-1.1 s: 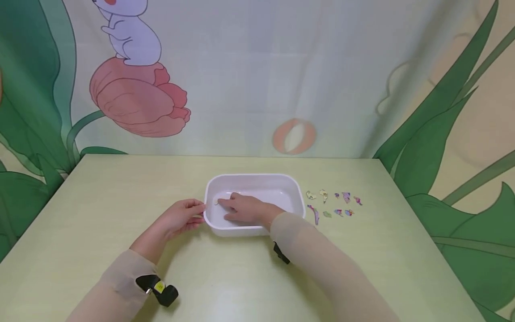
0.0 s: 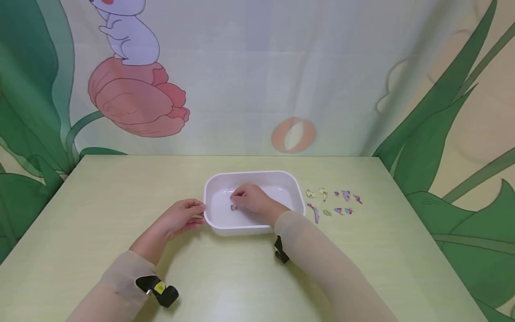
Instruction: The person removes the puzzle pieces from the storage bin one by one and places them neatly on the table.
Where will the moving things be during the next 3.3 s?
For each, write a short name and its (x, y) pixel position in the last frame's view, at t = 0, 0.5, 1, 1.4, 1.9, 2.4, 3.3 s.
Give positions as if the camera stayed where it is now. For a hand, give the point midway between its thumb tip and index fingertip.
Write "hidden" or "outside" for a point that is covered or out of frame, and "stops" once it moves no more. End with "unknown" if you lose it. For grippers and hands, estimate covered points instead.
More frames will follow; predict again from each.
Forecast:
small purple puzzle piece: (233, 207) (231, 210) (237, 208) (253, 203) (293, 197) (308, 200) (351, 203)
right hand: (234, 199) (236, 207) (241, 206) (257, 201) (292, 197) (306, 198) (345, 201)

